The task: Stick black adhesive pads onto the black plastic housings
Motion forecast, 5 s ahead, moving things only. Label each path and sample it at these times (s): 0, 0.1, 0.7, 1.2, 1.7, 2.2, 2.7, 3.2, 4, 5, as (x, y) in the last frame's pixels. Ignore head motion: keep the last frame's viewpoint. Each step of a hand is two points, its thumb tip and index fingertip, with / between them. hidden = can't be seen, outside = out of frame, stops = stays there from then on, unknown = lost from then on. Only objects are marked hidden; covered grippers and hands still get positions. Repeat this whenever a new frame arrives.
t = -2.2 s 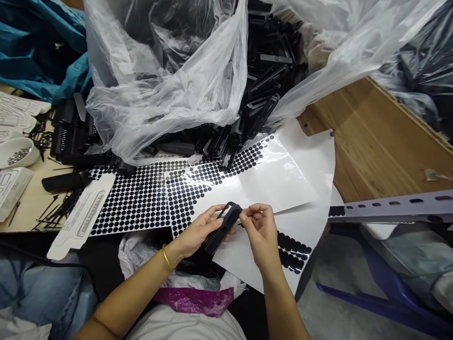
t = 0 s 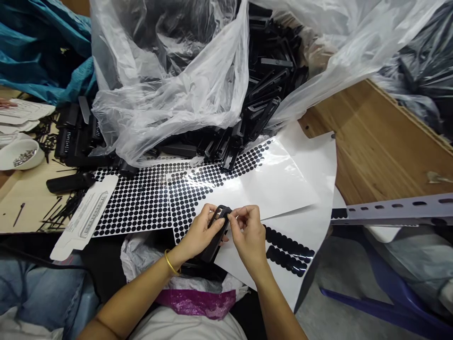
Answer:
black plastic housing: (231, 153) (231, 153) (231, 153) (231, 153) (232, 150) (199, 181) (208, 168) (202, 177) (213, 208) (236, 195)
left hand: (227, 217)/(221, 214) (226, 218)/(220, 215) (227, 224)/(222, 221) (225, 206)/(222, 209) (234, 161)/(231, 161) (198, 177)/(197, 185) (207, 165)/(203, 172) (204, 172)/(202, 174) (216, 204)/(215, 204) (235, 190)/(235, 191)
right hand: (231, 215)/(237, 216) (231, 216)/(237, 217) (245, 207)/(256, 202) (253, 210)/(255, 212) (216, 223)/(214, 226) (197, 221)/(194, 225) (194, 217)/(194, 221) (196, 218)/(194, 220) (220, 205)/(220, 211) (259, 229)/(263, 221)

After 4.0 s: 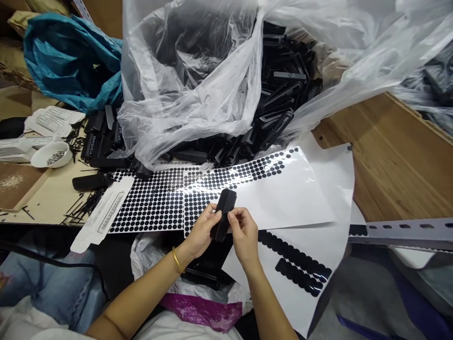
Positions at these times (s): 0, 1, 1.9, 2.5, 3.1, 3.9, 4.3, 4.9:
black plastic housing: (223, 214) (245, 203) (255, 199) (256, 200) (243, 211) (227, 217) stops
black oblong adhesive pad: hidden hidden (266, 240) (260, 237) (256, 231) (228, 228) (227, 230) hidden
left hand: (225, 211)/(224, 211) (244, 198)/(244, 199) (260, 193)/(253, 197) (259, 193)/(254, 197) (243, 204)/(245, 203) (227, 221)/(230, 207) (228, 224)/(231, 206) (228, 232)/(230, 202)
right hand: (229, 212)/(229, 218) (268, 240)/(273, 232) (256, 232)/(255, 238) (254, 230)/(254, 231) (261, 223)/(260, 229) (230, 223)/(232, 230) (230, 222)/(232, 229) (229, 221)/(229, 228)

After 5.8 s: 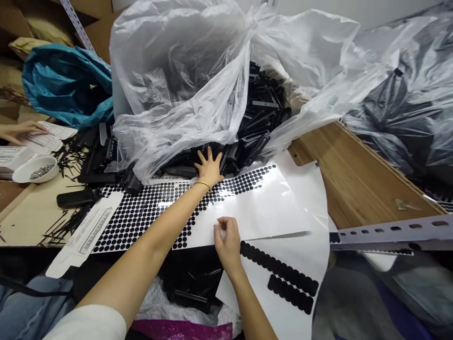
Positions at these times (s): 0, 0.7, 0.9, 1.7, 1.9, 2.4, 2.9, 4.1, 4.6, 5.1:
black plastic housing: hidden hidden hidden (192, 204) (185, 209) (184, 209) (202, 221) (225, 232) (218, 248) (213, 251)
black oblong adhesive pad: hidden hidden hidden hidden hidden hidden hidden (244, 247) (233, 242) (225, 236)
left hand: (223, 178)/(222, 153) (196, 185)/(203, 170) (195, 185)/(192, 176) (188, 199)/(188, 206) (183, 200)/(182, 206) (180, 201)/(180, 204) (201, 212)/(200, 213) (228, 217)/(225, 225) (224, 229)/(227, 228) (220, 231)/(222, 228)
right hand: (217, 224)/(217, 222) (219, 215)/(221, 210) (214, 215)/(212, 213) (206, 214)/(204, 219) (199, 213)/(197, 212) (198, 211)/(197, 211) (207, 217)/(207, 222) (243, 244)/(242, 245) (238, 234)/(240, 240) (228, 230)/(231, 237)

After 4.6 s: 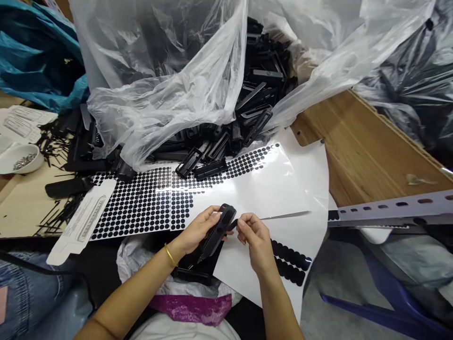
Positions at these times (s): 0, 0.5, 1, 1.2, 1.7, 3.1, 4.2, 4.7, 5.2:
black plastic housing: (217, 231) (212, 234) (210, 234) (209, 234) (207, 234) hidden hidden hidden hidden
black plastic housing: (211, 169) (211, 169) (211, 169) (211, 169) (211, 169) (210, 168) (205, 204) (210, 208) (227, 212)
black oblong adhesive pad: (233, 225) (224, 219) (222, 217) (220, 216) (217, 216) hidden hidden hidden hidden
left hand: (223, 212)/(227, 211) (219, 215)/(222, 211) (218, 214)/(219, 210) (220, 218)/(219, 210) (220, 221)/(217, 213) (212, 173)/(212, 173) (204, 201)/(203, 201) (209, 204)/(208, 205) (229, 207)/(227, 209)
right hand: (238, 217)/(240, 223) (227, 214)/(230, 220) (225, 213)/(228, 219) (224, 213)/(227, 219) (222, 213)/(223, 218) (208, 201)/(205, 204) (212, 202)/(212, 207) (237, 214)/(238, 217) (246, 228)/(243, 228)

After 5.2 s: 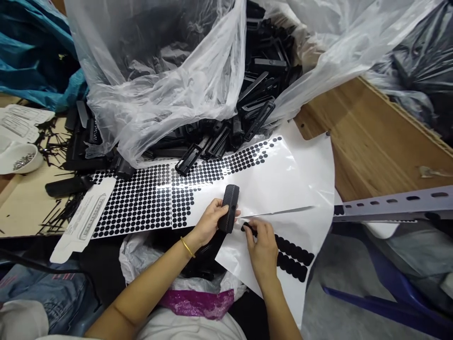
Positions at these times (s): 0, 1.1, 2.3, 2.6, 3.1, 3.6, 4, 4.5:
black plastic housing: (228, 209) (221, 211) (219, 229) hidden hidden hidden hidden hidden
black plastic housing: (188, 160) (188, 160) (188, 160) (190, 155) (195, 195) (207, 213) (206, 213) (229, 212)
black oblong adhesive pad: (246, 228) (223, 223) hidden hidden hidden hidden hidden hidden
left hand: (230, 204)/(228, 205) (222, 215)/(227, 199) (216, 242)/(227, 216) (199, 166)/(196, 154) (198, 190)/(204, 184) (207, 205)/(214, 199) (209, 204)/(215, 199) (231, 204)/(237, 206)
right hand: (248, 225)/(245, 224) (225, 216)/(229, 224) (247, 210)/(252, 204) (211, 196)/(208, 194) (212, 196)/(212, 201) (213, 210)/(213, 215) (211, 212)/(212, 217) (253, 229)/(252, 226)

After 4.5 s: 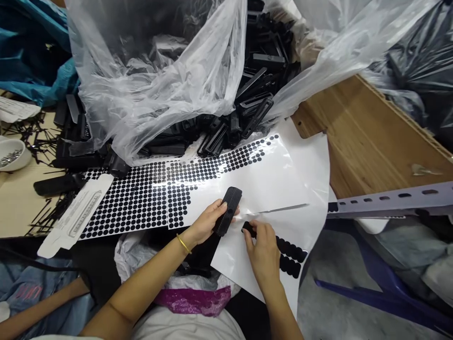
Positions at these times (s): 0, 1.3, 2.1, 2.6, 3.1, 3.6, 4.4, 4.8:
black plastic housing: (227, 211) (217, 208) (216, 205) (216, 209) hidden hidden hidden hidden
black plastic housing: (167, 149) (167, 149) (167, 149) (167, 149) (170, 148) (181, 154) (210, 205) (210, 206)
black oblong adhesive pad: (247, 228) (218, 222) (219, 218) hidden hidden hidden hidden hidden
left hand: (230, 202)/(235, 204) (218, 210)/(225, 201) (223, 223)/(224, 193) (221, 225)/(221, 194) (172, 159)/(169, 141) (176, 163)/(177, 165) (208, 200)/(210, 198) (207, 202)/(209, 200)
right hand: (251, 227)/(250, 224) (221, 216)/(225, 218) (221, 216)/(221, 218) (227, 213)/(230, 208) (232, 213)/(232, 214) (192, 205)/(189, 206) (216, 201)/(216, 206) (214, 203)/(215, 208)

